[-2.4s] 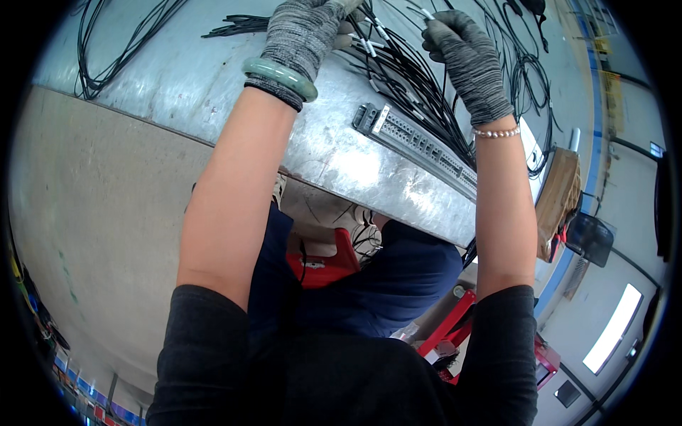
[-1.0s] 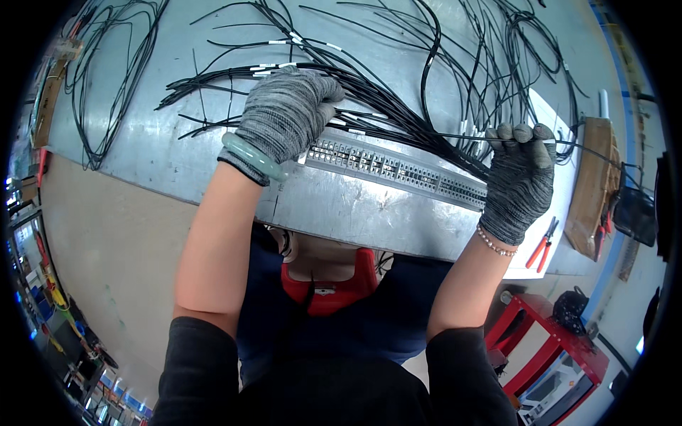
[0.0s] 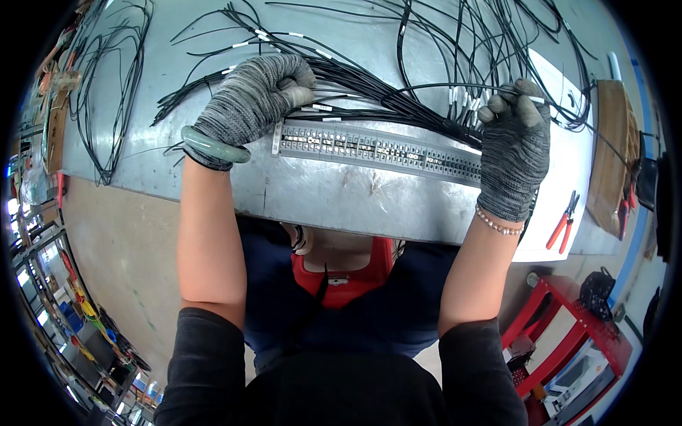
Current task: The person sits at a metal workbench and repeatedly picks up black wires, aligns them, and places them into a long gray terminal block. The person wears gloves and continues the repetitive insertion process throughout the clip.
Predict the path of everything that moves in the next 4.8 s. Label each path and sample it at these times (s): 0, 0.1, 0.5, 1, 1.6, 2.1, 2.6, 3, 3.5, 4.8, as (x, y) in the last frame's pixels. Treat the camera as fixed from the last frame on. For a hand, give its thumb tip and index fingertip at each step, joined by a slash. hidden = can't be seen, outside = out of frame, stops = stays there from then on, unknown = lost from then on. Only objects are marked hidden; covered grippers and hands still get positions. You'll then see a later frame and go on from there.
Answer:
bundle of black wires with white labels: (357, 81) (357, 81) (376, 90) (382, 84) (375, 78) (375, 82) (379, 86) (366, 82) (358, 80) (417, 113)
single black wire with white label: (535, 99) (533, 98) (531, 99) (518, 93) (519, 91) (516, 89) (495, 89) (344, 128) hidden (473, 60)
left hand: (309, 97)/(305, 88) (308, 96)/(302, 87) (348, 89)/(360, 60) (354, 99)/(355, 81) (341, 95)/(348, 80) (338, 93)/(347, 79) (340, 94)/(345, 88) (328, 99)/(333, 88) (321, 83)/(320, 74) (524, 40)/outside
right hand: (528, 98)/(517, 81) (523, 95)/(513, 79) (521, 94)/(508, 76) (506, 89)/(496, 74) (508, 90)/(500, 74) (506, 89)/(499, 74) (476, 90)/(466, 74) (362, 145)/(343, 134) (400, 107)/(396, 81) (455, 73)/(446, 72)

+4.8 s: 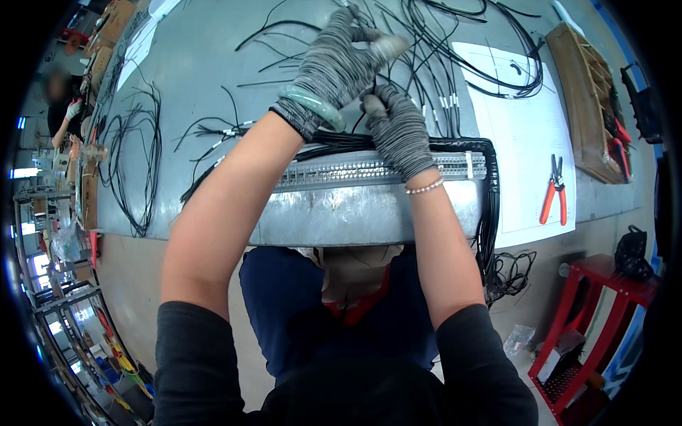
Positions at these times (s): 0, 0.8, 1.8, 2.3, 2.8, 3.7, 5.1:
bundle of black wires with white labels: (341, 141) (341, 141) (341, 141) (341, 141) (341, 141) (341, 141) (293, 133)
single black wire with white label: (375, 80) (476, 81) hidden hidden hidden hidden hidden
left hand: (393, 44)/(356, 19) (451, 86)/(437, 80) (352, 108)/(338, 110) (342, 112)/(338, 109) (373, 107)/(361, 106) (378, 114)/(370, 104) (268, 146)/(268, 140)
right hand: (368, 97)/(367, 99) (531, 62)/(505, 58) (381, 144)/(385, 134) (385, 140)/(388, 133) (383, 143)/(384, 133) (387, 95)/(390, 90) (337, 149)/(338, 142)

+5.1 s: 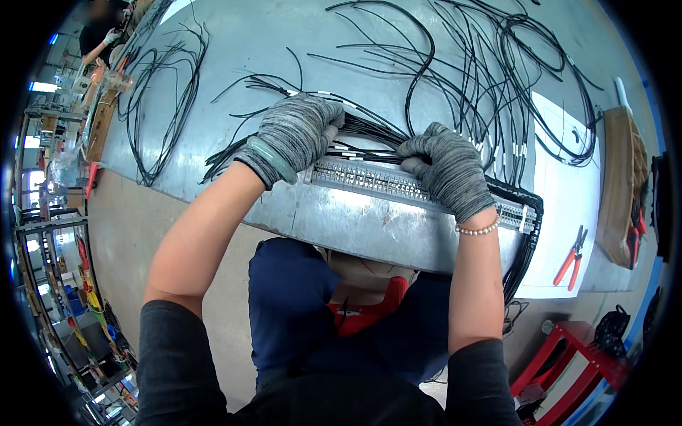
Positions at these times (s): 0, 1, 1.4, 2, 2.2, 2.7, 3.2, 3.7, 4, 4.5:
bundle of black wires with white labels: (362, 127) (370, 129) (374, 130) (422, 148) (425, 146) (422, 146) (428, 149) (424, 148) hidden hidden
left hand: (331, 131)/(331, 125) (345, 146)/(347, 134) (356, 83)/(362, 83) (410, 151)/(411, 137) (406, 149)/(412, 139) (416, 154)/(402, 148) (413, 155)/(402, 141) (412, 152)/(407, 138) (420, 152)/(413, 143) (424, 138)/(415, 131)
right hand: (407, 161)/(408, 153) (407, 156)/(407, 149) (423, 138)/(426, 139) (454, 132)/(451, 137) (449, 135)/(446, 135) (455, 137)/(451, 131) (457, 139)/(450, 132) (444, 156)/(446, 139) (454, 152)/(451, 139) (443, 151)/(444, 138)

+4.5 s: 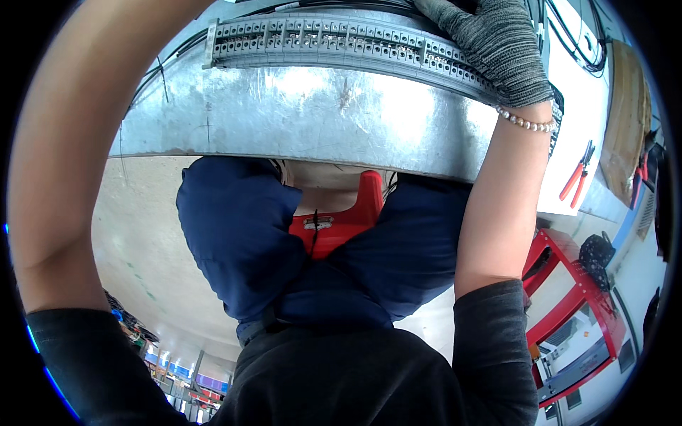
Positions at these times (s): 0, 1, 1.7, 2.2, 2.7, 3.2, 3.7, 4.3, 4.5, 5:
bundle of black wires with white labels: hidden (432, 4) (438, 6) (435, 12) (431, 5) (430, 6) (419, 2) (405, 5) outside (413, 3)
left hand: outside outside outside outside outside outside outside (383, 1)/outside outside (386, 0)/outside

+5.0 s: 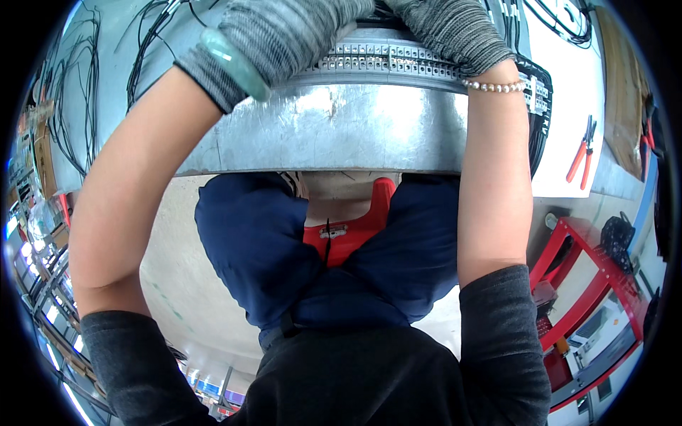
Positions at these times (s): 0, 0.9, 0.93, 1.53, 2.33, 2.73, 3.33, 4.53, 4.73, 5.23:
bundle of black wires with white labels: (382, 15) (386, 10) (388, 11) (372, 12) (380, 3) (379, 5) outside (279, 0) outside outside
left hand: (354, 19)/(373, 7) outside outside outside outside (343, 1)/outside outside (371, 26)/(364, 22) outside outside
right hand: outside outside outside outside outside outside outside outside outside (395, 2)/(399, 3)

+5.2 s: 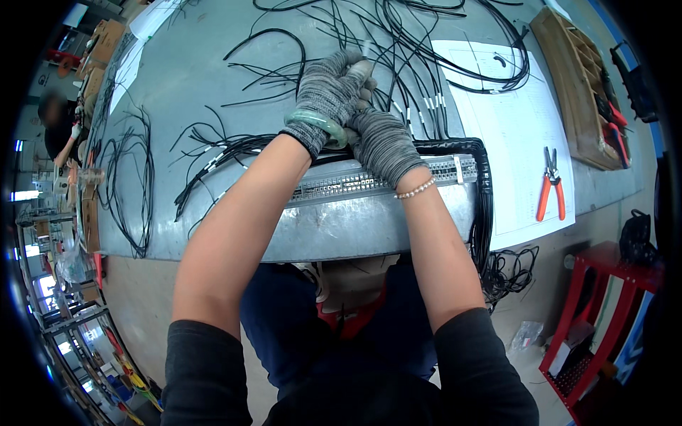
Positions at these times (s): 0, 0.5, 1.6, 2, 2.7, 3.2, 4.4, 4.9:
bundle of black wires with white labels: (261, 143) (261, 143) (304, 145) (259, 144) (233, 149) (233, 150) (276, 143) (284, 142)
small tied bunch of black wires: hidden hidden (276, 175) (252, 179) (222, 197) (211, 200) (239, 189) (239, 189)
left hand: (366, 62)/(363, 63) (414, 94)/(400, 84) (295, 119)/(285, 116) (245, 191)/(248, 184) (230, 217)/(224, 206) (227, 213)/(225, 203) (277, 167)/(276, 159) (266, 150)/(266, 148)
right hand: (345, 133)/(351, 131) (453, 47)/(436, 56) (359, 146)/(363, 142) (328, 166)/(329, 154) (330, 162)/(328, 150) (329, 161)/(327, 150) (323, 159)/(325, 151) (324, 158)/(324, 150)

